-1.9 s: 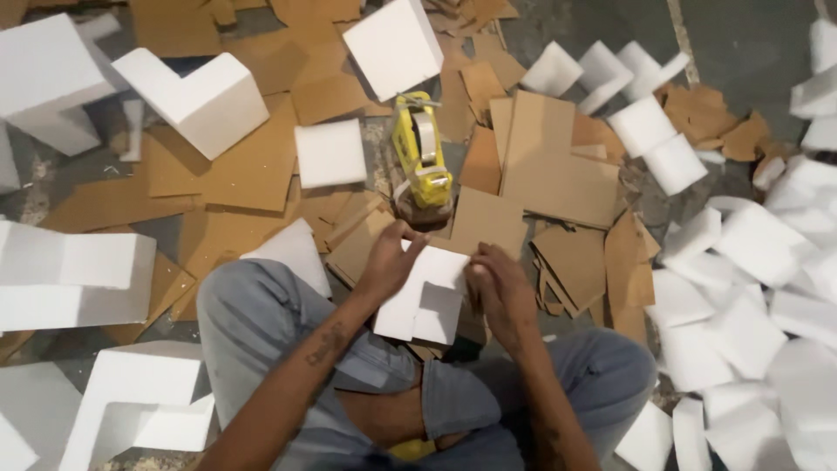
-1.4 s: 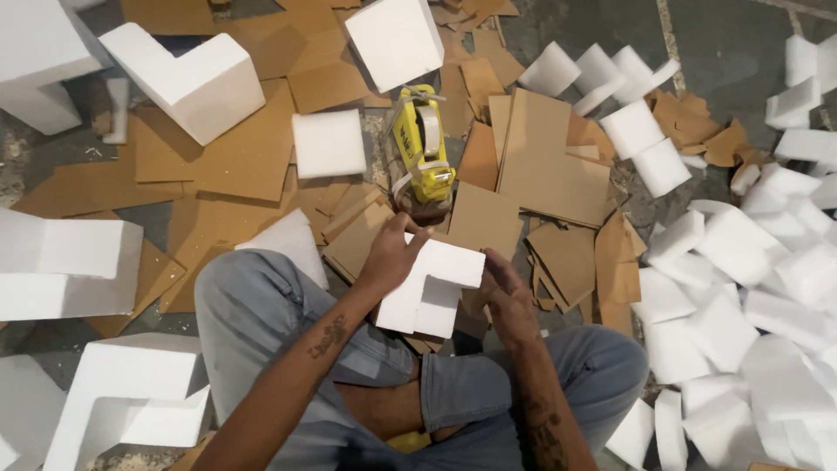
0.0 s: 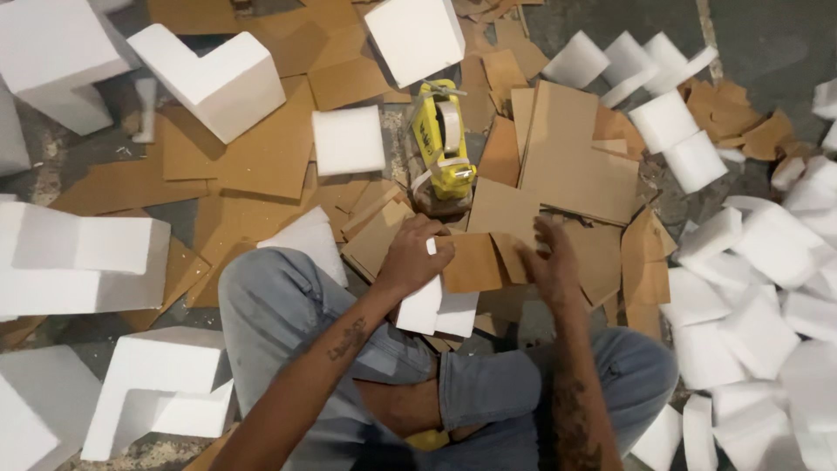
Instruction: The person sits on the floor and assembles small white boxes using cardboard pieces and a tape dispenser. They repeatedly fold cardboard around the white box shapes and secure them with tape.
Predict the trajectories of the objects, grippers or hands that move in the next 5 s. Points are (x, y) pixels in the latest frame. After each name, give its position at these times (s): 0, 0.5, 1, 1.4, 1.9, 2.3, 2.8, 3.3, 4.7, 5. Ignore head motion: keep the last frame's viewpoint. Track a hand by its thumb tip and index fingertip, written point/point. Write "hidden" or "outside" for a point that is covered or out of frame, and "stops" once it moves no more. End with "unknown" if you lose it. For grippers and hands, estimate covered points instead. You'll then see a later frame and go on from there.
white foam corner block with cardboard backing: (432, 290) (433, 290) (433, 291) (433, 294) (446, 276) (447, 279) (446, 276) (446, 276) (440, 251) (441, 243)
folded brown cardboard strip: (484, 262) (481, 263) (482, 257) (483, 256) (466, 311) (457, 305) (453, 303) (453, 299) (450, 281) (452, 273)
left hand: (449, 248)/(443, 238) (449, 248)/(441, 237) (450, 247)/(441, 233) (451, 247)/(442, 238) (443, 232)/(436, 237) (442, 231)/(437, 234) (444, 228)/(438, 232) (442, 229)/(438, 230) (438, 247)/(428, 204) (445, 246)/(423, 194)
right hand: (521, 245)/(535, 225) (516, 255)/(517, 240) (498, 245)/(506, 232) (502, 277)/(499, 239) (461, 343)/(463, 322) (440, 330)/(449, 302) (434, 326)/(447, 293) (439, 298)/(440, 295) (512, 225)/(498, 232) (456, 145)/(451, 156)

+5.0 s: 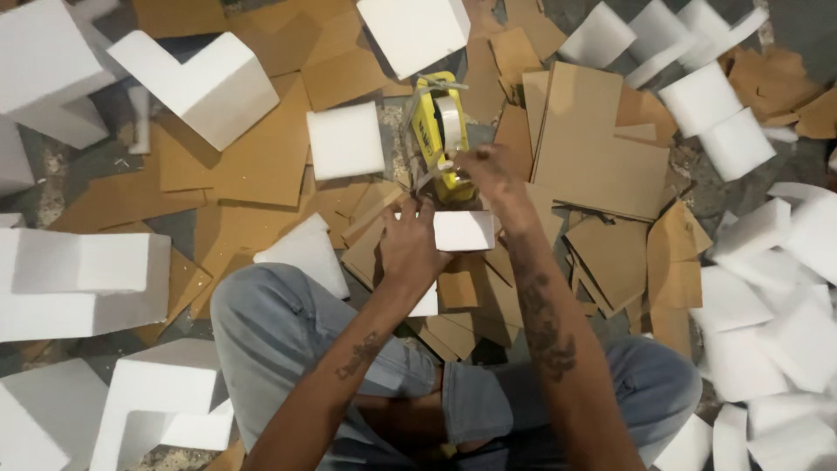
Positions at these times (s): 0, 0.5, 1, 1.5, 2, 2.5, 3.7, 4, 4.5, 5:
white foam corner block with cardboard backing: (447, 251) (448, 249) (452, 248) (458, 278) (432, 268) (450, 259) (458, 257) (458, 255) (465, 275) (429, 265)
folded brown cardboard strip: (459, 284) (452, 284) (462, 283) (460, 310) (438, 300) (446, 293) (458, 289) (460, 285) (462, 301) (423, 300)
left hand: (452, 254)/(428, 199) (443, 242)/(429, 207) (443, 249)/(437, 205) (443, 284)/(442, 243) (421, 297)/(377, 258) (431, 239)/(438, 223) (439, 246)/(438, 224) (438, 241)/(439, 222) (440, 266)/(454, 244) (395, 293)/(371, 251)
right hand: (460, 148)/(457, 158) (461, 254)/(469, 261) (471, 188)/(470, 194) (477, 234)/(486, 225) (468, 274)/(476, 248) (466, 254)/(463, 228) (464, 198)/(465, 203) (461, 203)/(468, 210) (471, 233)/(482, 212) (459, 283)/(484, 250)

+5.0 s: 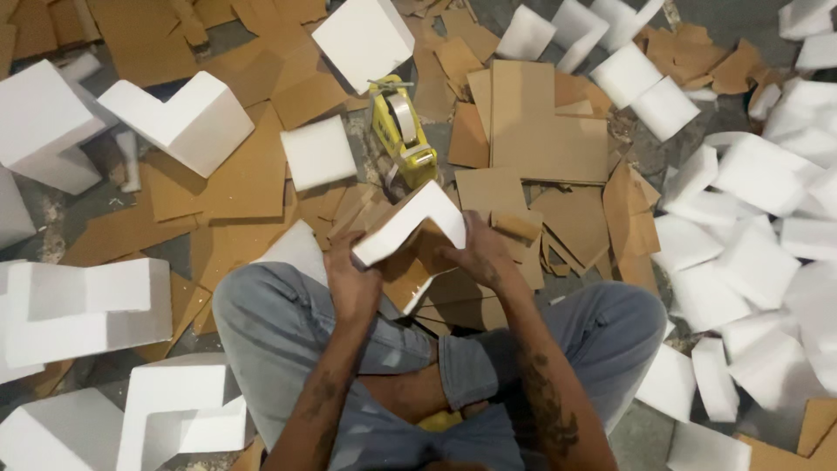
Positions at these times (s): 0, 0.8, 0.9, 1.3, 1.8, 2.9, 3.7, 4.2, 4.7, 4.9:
white foam corner block with cardboard backing: (412, 238) (434, 235) (436, 236) (436, 229) (438, 231) (441, 245) (453, 232) (446, 224) (466, 217) (464, 227)
folded brown cardboard strip: (411, 271) (432, 263) (433, 265) (433, 265) (444, 259) (439, 285) (437, 272) (438, 256) (444, 247) (444, 246)
left hand: (383, 264)/(357, 229) (421, 222)/(422, 195) (422, 225)/(421, 198) (422, 215)/(425, 198) (423, 208)/(430, 188) (405, 260)/(386, 223) (430, 241)/(415, 198) (430, 233)/(422, 192) (429, 227)/(425, 190) (426, 228)/(427, 200)
right hand: (441, 253)/(461, 223) (425, 131)/(428, 145) (435, 127)/(434, 141) (449, 229)/(456, 243) (460, 175)/(460, 172) (492, 213)/(476, 235) (471, 266)/(504, 225) (437, 133)/(438, 146) (445, 227)/(445, 233) (440, 249)/(443, 250)

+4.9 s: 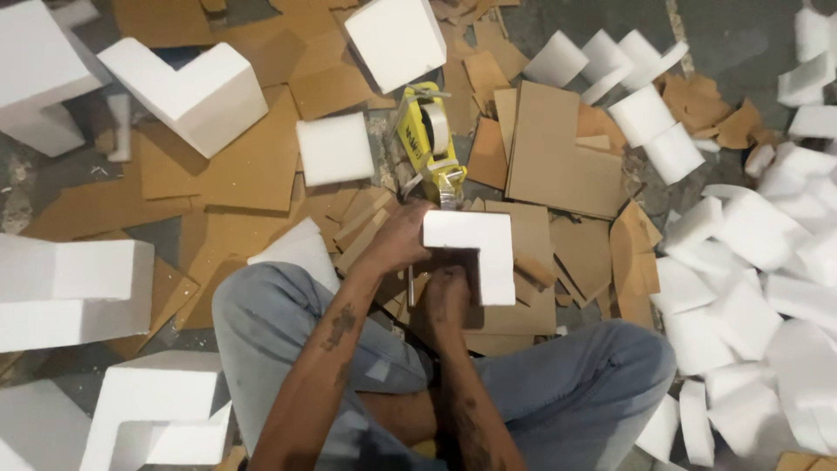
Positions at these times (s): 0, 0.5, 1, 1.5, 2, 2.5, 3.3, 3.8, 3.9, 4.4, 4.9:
white foam corner block with cardboard backing: (473, 249) (481, 241) (476, 245) (476, 262) (470, 308) (451, 294) (458, 286) (463, 285) (465, 283) (467, 272) (470, 284)
folded brown cardboard strip: (451, 267) (457, 258) (465, 275) (463, 287) hidden hidden hidden hidden hidden hidden hidden
left hand: (433, 247)/(437, 218) (439, 242)/(437, 213) (453, 252)/(451, 209) (436, 257)/(447, 218) (463, 399)/(448, 342) (454, 257)/(446, 227) (448, 247)/(438, 228) (447, 248)/(435, 228) (447, 246)/(435, 224) (448, 242)/(439, 224) (452, 252)/(440, 234)
right hand: (442, 267)/(444, 268) (446, 269)/(440, 267) (454, 184)/(455, 187) (452, 216)/(463, 201) (501, 294)/(514, 263) (475, 240)/(471, 238) (475, 155)/(475, 174) (469, 257)/(502, 280) (480, 289)/(516, 308) (465, 208)/(456, 197) (511, 193)/(497, 184)

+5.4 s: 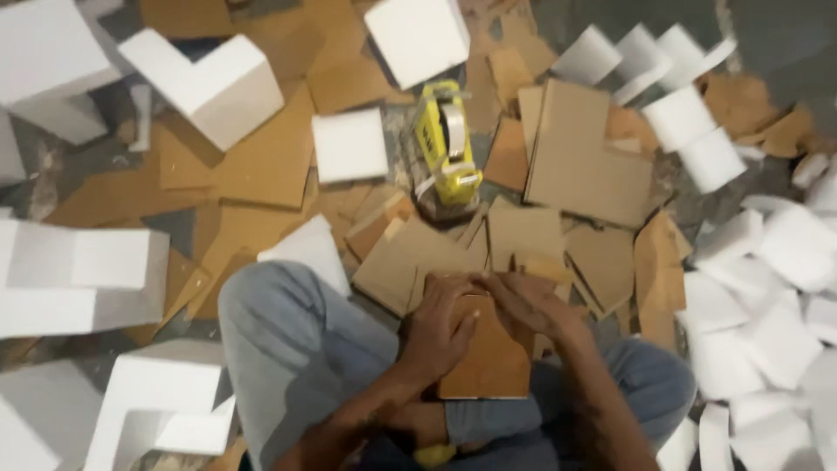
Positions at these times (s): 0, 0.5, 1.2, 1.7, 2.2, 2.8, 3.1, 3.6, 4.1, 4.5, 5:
white foam corner block with cardboard backing: (485, 343) (470, 351) (446, 382) hidden hidden hidden hidden hidden hidden hidden hidden
white foam corner block: (163, 402) (163, 402) (163, 402) (163, 402) (163, 402) (163, 402) (163, 402) (163, 402) (192, 370) (18, 315) (481, 287)
small curled cardboard scrap: (543, 270) (543, 270) (543, 270) (543, 270) (527, 282) (510, 261) (510, 247) (533, 232) (552, 220) (565, 212) (565, 212)
small folded cardboard piece: hidden hidden hidden hidden hidden (472, 269) (467, 264) (491, 213) stops
left hand: (472, 312)/(468, 286) (466, 388)/(451, 364) (434, 465)/(413, 382) (430, 393)/(418, 351) (422, 385)/(424, 362) (433, 329)/(420, 303) (433, 324)/(422, 304) (286, 312)/(263, 279) (181, 408)/(173, 318) (39, 356)/outside (418, 257)/(408, 233)
right hand: (485, 279)/(477, 274) (444, 281)/(460, 267) (483, 394)/(493, 353) (707, 399)/(695, 364) (495, 267)/(538, 272) (492, 290)/(508, 296) (476, 274)/(527, 259) (571, 270)/(581, 275) (509, 273)/(510, 281) (485, 276)/(485, 269) (510, 306)/(512, 278)

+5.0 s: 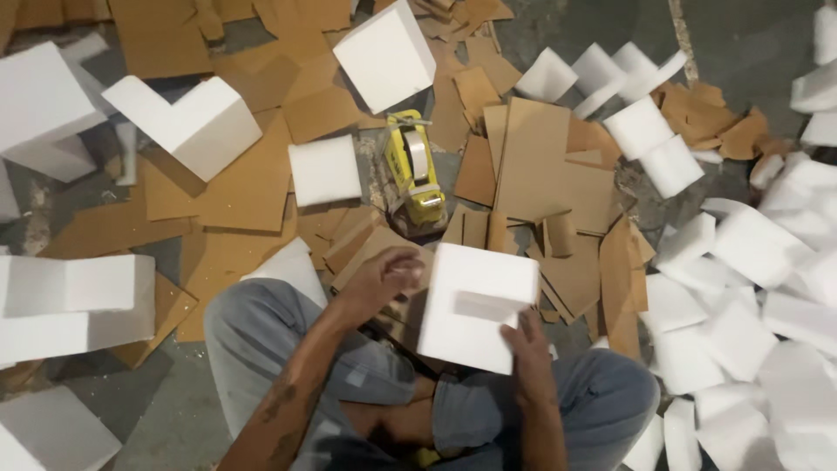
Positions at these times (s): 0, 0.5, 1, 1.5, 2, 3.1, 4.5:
white foam corner block: (477, 307) (471, 305) (505, 300) (473, 307) (518, 290) (470, 297) (472, 302)
left hand: (415, 279)/(407, 253) (407, 282)/(382, 242) (417, 286)/(379, 241) (401, 262)/(389, 246) (404, 266)/(392, 249) (400, 267)/(393, 252) (404, 262)/(388, 248)
right hand: (504, 327)/(508, 298) (495, 323)/(521, 273) (522, 328)/(546, 317) (505, 296)/(509, 272) (522, 330)/(569, 285) (497, 302)/(512, 262) (497, 307)/(518, 270)

